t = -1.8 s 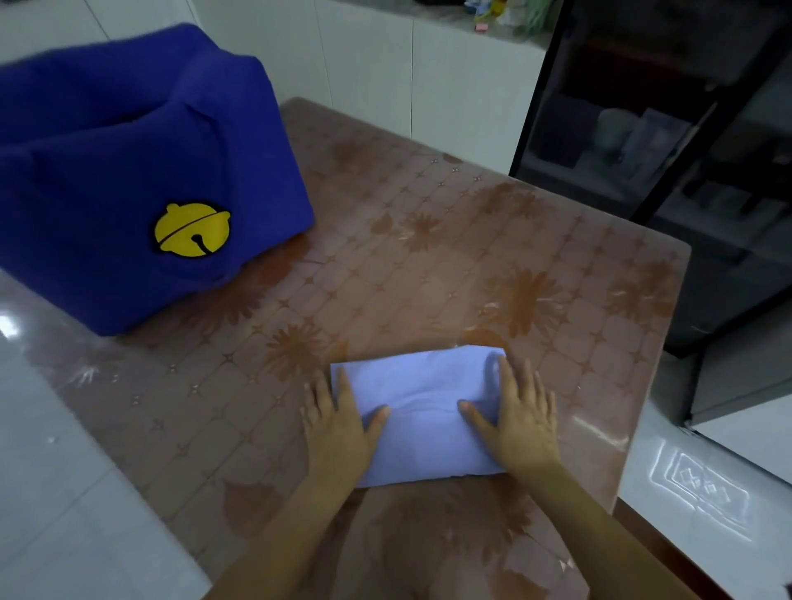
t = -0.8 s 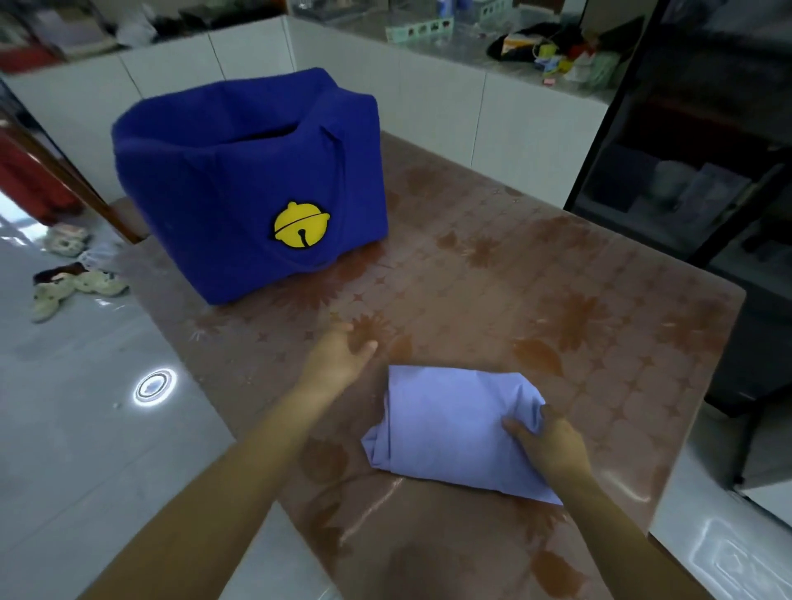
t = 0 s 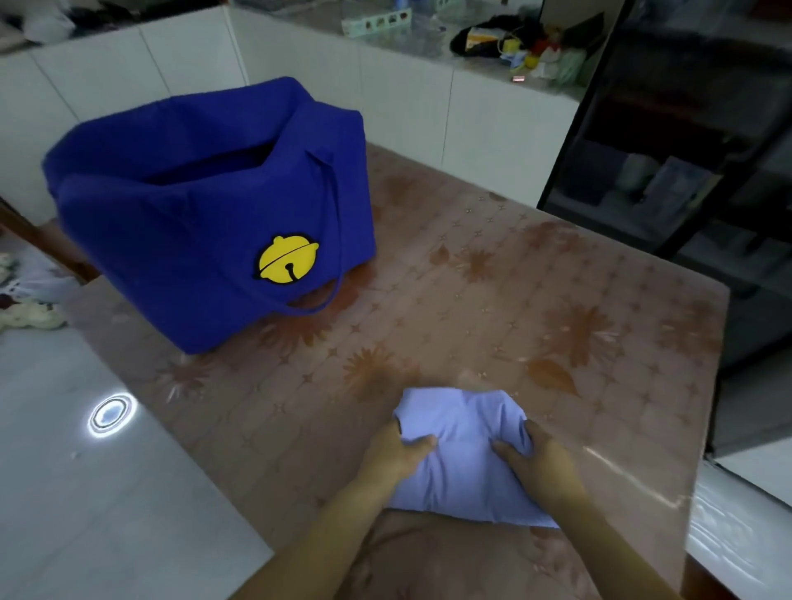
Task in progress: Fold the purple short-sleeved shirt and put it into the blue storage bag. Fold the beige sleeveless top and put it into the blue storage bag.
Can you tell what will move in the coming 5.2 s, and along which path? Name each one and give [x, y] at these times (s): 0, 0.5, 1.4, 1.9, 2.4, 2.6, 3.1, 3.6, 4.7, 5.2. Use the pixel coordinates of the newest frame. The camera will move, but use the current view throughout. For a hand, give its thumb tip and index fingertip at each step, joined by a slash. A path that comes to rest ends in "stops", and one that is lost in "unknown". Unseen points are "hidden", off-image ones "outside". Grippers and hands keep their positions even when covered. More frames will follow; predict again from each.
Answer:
light purple shirt: [467, 456] [333, 295] [236, 235] [248, 256] [248, 256] [248, 256] hidden hidden hidden hidden
blue storage bag with yellow bell: [220, 210] [220, 210] [220, 210] [220, 213] [162, 177] [167, 181] [360, 510] stops
left hand: [431, 431]/[406, 416] [278, 277]/[279, 266] [197, 249]/[189, 246] [206, 221]/[198, 241] [193, 296]/[180, 277] [176, 310]/[154, 305] [262, 361]/[242, 295] outside/[626, 537] outside unknown
right hand: [493, 444]/[518, 422] [384, 276]/[399, 268] [264, 226]/[272, 220] [235, 202]/[262, 206] [277, 263]/[292, 242] [298, 284]/[307, 263] [494, 424]/[494, 370] outside unknown

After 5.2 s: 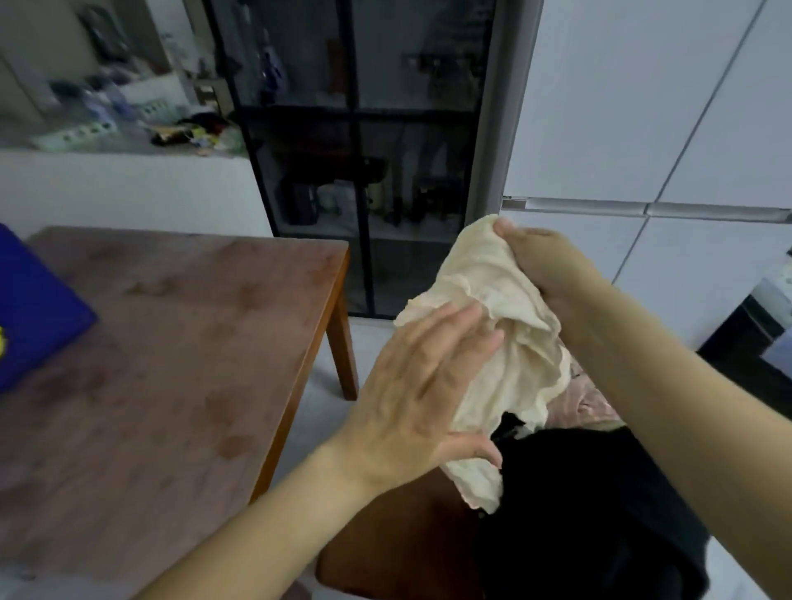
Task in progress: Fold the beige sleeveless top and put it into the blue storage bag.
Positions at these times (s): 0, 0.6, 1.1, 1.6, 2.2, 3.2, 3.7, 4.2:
beige ruffled top with black collar: [501, 346] [259, 407] [175, 541] [238, 450] [247, 407] [237, 412] [226, 398] [97, 350]
left hand: [511, 447]/[486, 315] [184, 398]/[199, 393] [179, 351]/[166, 344] [147, 408]/[142, 411] [96, 414]/[135, 388] [131, 317]/[132, 337] [45, 346]/[42, 324] outside
right hand: [495, 219]/[479, 242] [298, 287]/[307, 299] [158, 408]/[167, 363] [235, 255]/[242, 258] [296, 226]/[290, 228] [326, 221]/[357, 242] [344, 224]/[333, 204] [265, 192]/[286, 133]

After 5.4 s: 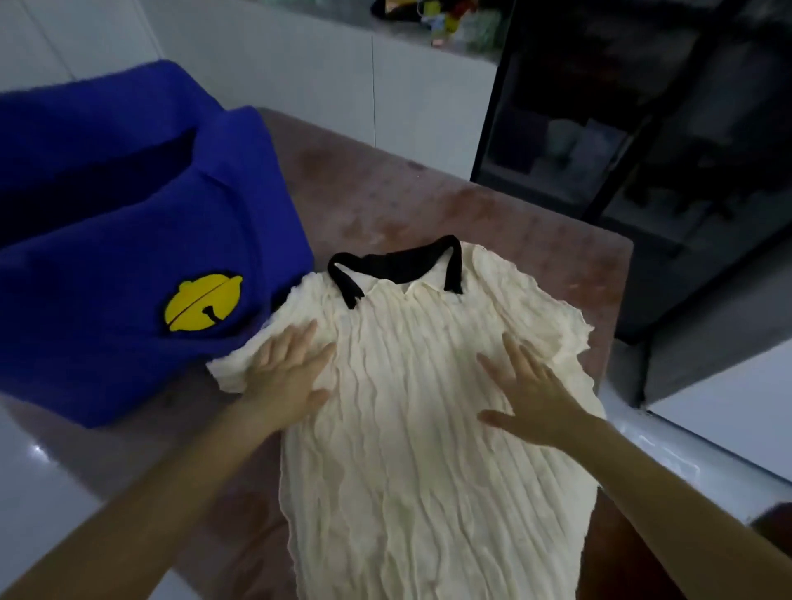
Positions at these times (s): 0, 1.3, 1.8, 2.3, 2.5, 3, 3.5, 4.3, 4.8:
beige ruffled top with black collar: [427, 427] [449, 452] [467, 443] [474, 432] [482, 428] [478, 430] [446, 434] [452, 456] [452, 471]
left hand: [330, 386]/[333, 335] [320, 292]/[317, 296] [370, 362]/[359, 342] [532, 352]/[537, 295] [552, 355]/[570, 309] [504, 271]/[513, 260] [360, 279]/[376, 267] [420, 599]/[373, 526] outside
right hand: [475, 412]/[480, 346] outside outside [582, 445]/[592, 427] [577, 440]/[574, 452] [608, 511]/[642, 528] outside [562, 537]/[565, 467] [612, 589]/[582, 586]

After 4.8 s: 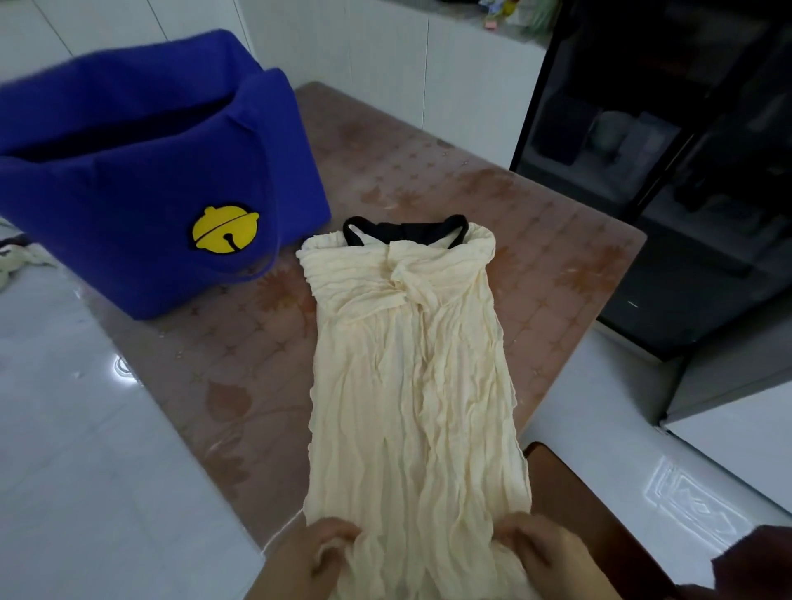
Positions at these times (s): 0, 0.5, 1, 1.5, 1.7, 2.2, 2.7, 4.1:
beige ruffled top with black collar: [411, 408] [406, 409] [409, 318] [412, 316] [412, 307] [385, 414] [391, 394] [289, 375]
left hand: [342, 536]/[361, 513] [332, 515]/[342, 494] [330, 231]/[332, 233] [366, 397]/[377, 330] [355, 361]/[375, 336] [323, 459]/[324, 449] [352, 364]/[334, 330] [224, 333]/[232, 308]
right hand: [547, 549]/[514, 535] [515, 534]/[497, 524] [492, 240]/[481, 253] [452, 401]/[446, 345] [486, 390]/[457, 348] [466, 470]/[467, 457] [430, 361]/[468, 338] [371, 331]/[382, 327]

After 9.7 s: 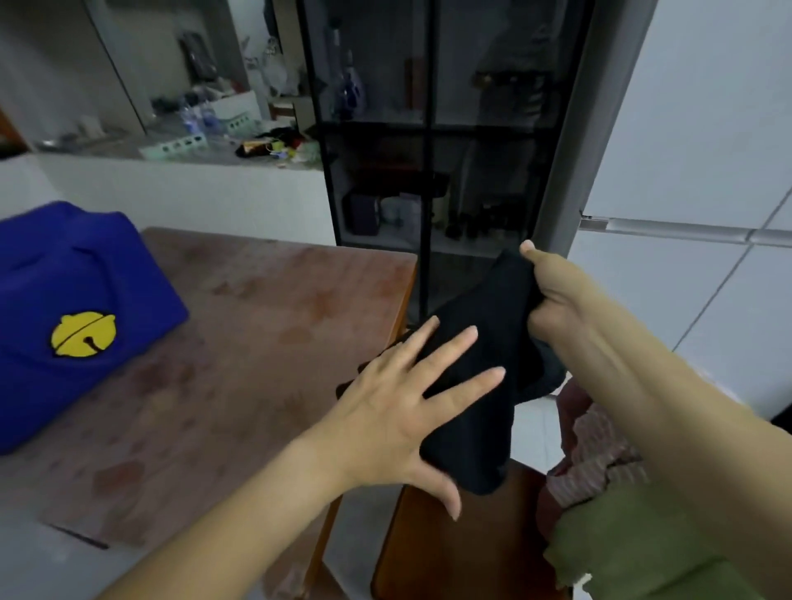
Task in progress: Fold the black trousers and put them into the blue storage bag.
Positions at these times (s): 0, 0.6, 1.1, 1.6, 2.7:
black trousers: [483, 365] [400, 406] [414, 390] [453, 376] [433, 390]
left hand: [468, 501]/[493, 355] [404, 334]/[391, 326] [372, 331]/[347, 299] [459, 346]/[394, 267] [394, 351]/[401, 298]
right hand: [511, 240]/[493, 263] [450, 402]/[449, 362] [439, 289]/[449, 276] [431, 267]/[428, 265] [460, 335]/[442, 261]

